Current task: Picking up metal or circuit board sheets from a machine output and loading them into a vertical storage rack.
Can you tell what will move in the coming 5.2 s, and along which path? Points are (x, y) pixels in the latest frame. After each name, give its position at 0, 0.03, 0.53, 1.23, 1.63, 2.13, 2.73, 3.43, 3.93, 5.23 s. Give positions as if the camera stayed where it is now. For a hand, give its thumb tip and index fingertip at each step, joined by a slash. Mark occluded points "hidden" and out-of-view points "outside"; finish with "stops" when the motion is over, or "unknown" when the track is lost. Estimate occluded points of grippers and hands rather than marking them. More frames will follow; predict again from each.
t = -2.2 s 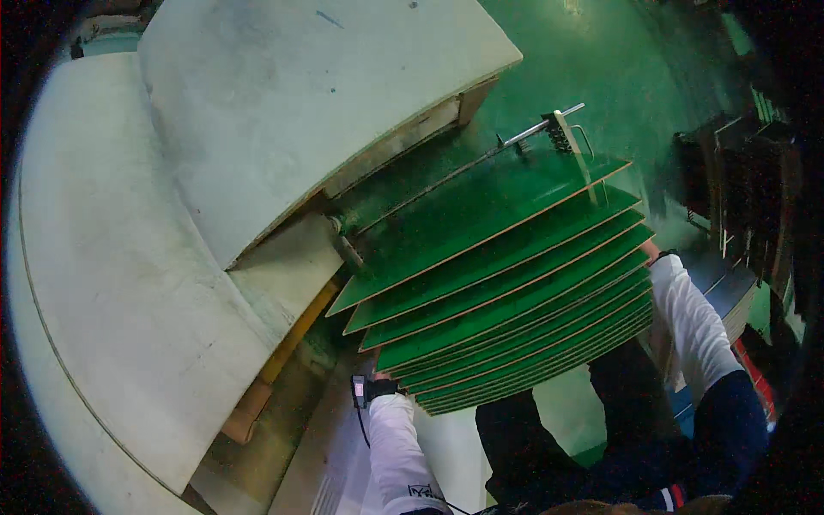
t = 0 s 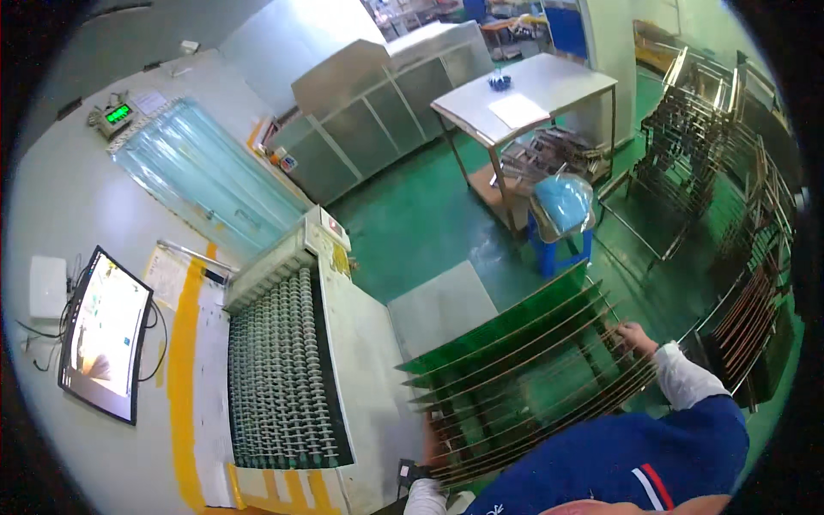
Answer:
metal rack of green circuit boards: (528, 380) (525, 378) (497, 347) (461, 339) (450, 336) (447, 341) (441, 353) (438, 348) stops
green circuit board: hidden hidden hidden hidden hidden hidden (498, 350) (466, 286) (471, 284) (474, 324)
green circuit board: (500, 328) (495, 327) (435, 317) (395, 344) (388, 340) (387, 343) (384, 358) (376, 353) stops
green circuit board: (509, 345) (504, 344) (452, 322) (410, 342) (402, 338) (402, 342) (399, 355) (391, 350) stops
left hand: (429, 418)/(444, 414) (426, 417)/(441, 413) (423, 420)/(439, 412) (461, 431)/(473, 419) (457, 434)/(467, 422) (473, 427)/(470, 428) (498, 438)/(505, 430) (491, 428)/(494, 423) (564, 405)/(569, 403) (590, 362)/(591, 367)
right hand: (615, 329)/(617, 335) (610, 322)/(612, 330) (528, 266)/(535, 272) (438, 275)/(443, 279) (431, 284)/(435, 281) (427, 289)/(430, 290) (429, 248)/(424, 245) (491, 281)/(476, 281) (491, 277)/(477, 281) (500, 326)/(496, 325)

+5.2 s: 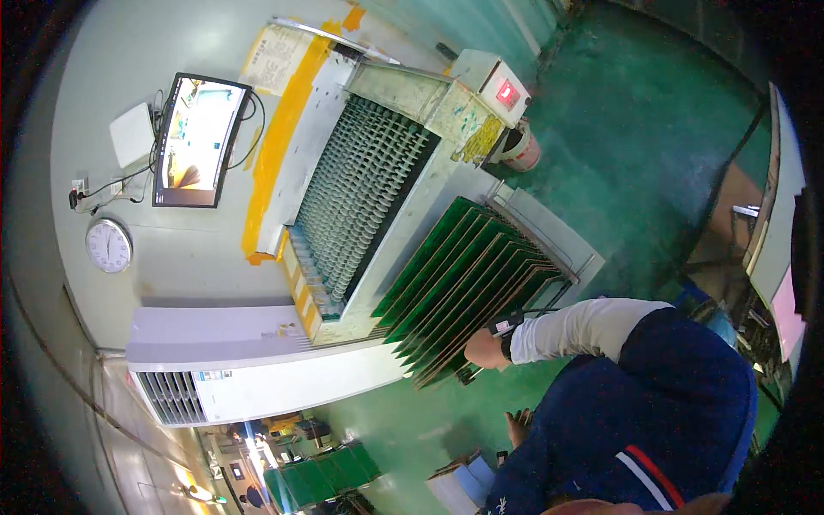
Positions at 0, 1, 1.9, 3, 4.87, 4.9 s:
green circuit board: (487, 328) (465, 346) (356, 241) (342, 199) (333, 183) (333, 183)
left hand: (504, 417)/(512, 412) (508, 385)/(522, 382) (495, 376)/(510, 373) (510, 408)/(525, 401) (515, 412)/(529, 406) (516, 414)/(530, 408)
right hand: (489, 356)/(488, 353) (468, 358)/(468, 352) (365, 209)/(362, 197) (363, 216)/(365, 219) (418, 257)/(409, 243) (417, 247)/(411, 231)

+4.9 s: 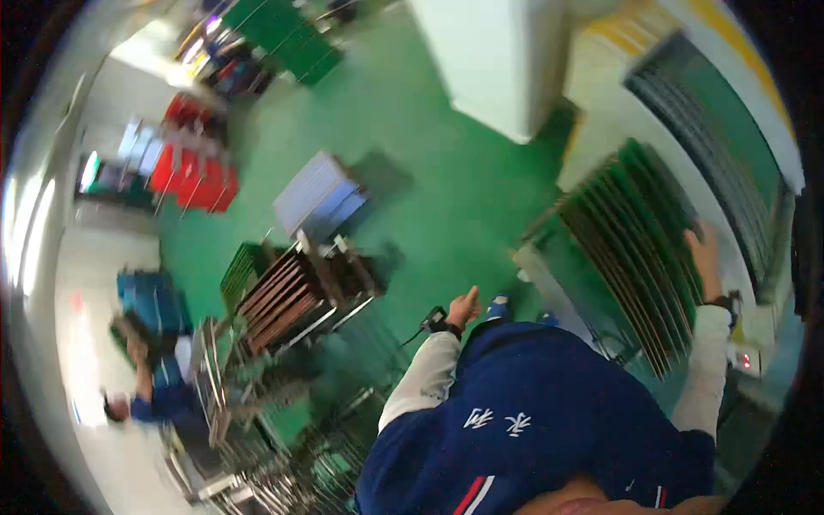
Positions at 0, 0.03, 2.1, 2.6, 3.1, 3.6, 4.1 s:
green circuit board: (672, 212) (673, 214) (748, 178) (731, 223) (728, 185) (727, 178) (730, 177)
left hand: (474, 288)/(476, 298) (472, 289)/(473, 299) (487, 277)/(487, 287) (469, 283)/(469, 292) (477, 276)/(479, 287) stops
right hand: (688, 234)/(696, 222) (691, 230)/(701, 221) (761, 333)/(760, 321) (721, 285)/(719, 286) (698, 222)/(693, 221) (700, 213)/(694, 216) (702, 212)/(697, 216)

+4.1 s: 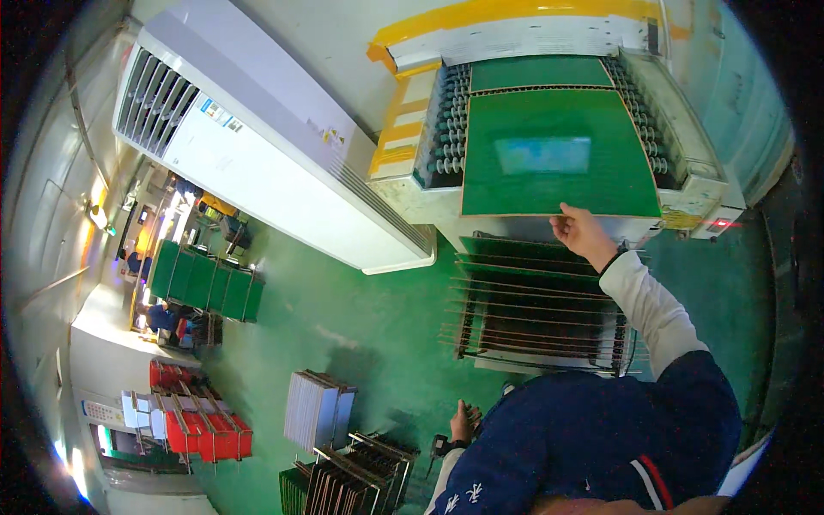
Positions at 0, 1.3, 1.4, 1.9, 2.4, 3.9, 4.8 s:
green circuit board: (556, 151) (525, 143) stops
left hand: (460, 402)/(470, 405) (460, 414)/(471, 417) (461, 414)/(472, 416) (468, 416)/(478, 418) (480, 422)/(488, 428) (456, 404)/(469, 414) (458, 399)/(467, 411)
right hand: (564, 203)/(563, 211) (545, 223)/(546, 226) (544, 238)/(549, 236) (562, 246)/(559, 232) (563, 231)/(563, 224) (577, 223)/(577, 209) (573, 226)/(574, 215)

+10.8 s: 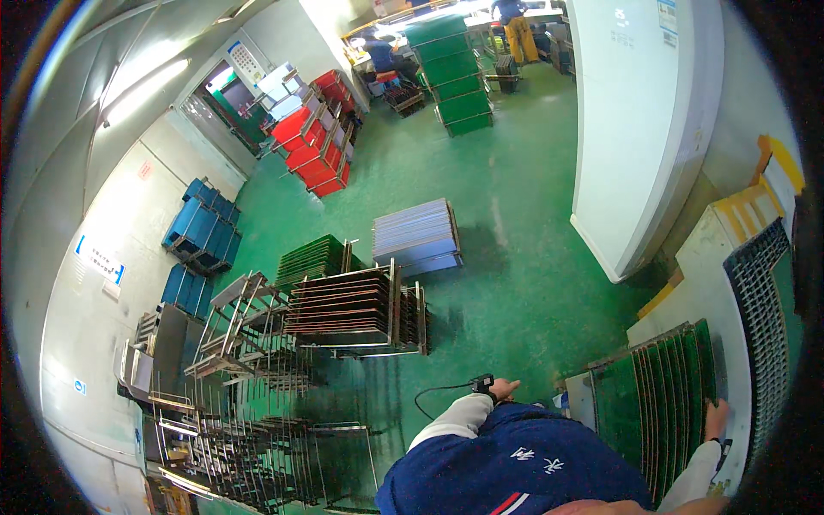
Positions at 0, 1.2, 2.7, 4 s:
left hand: (519, 382)/(510, 395) (518, 382)/(509, 394) (513, 413)/(510, 418) (525, 404)/(522, 404)

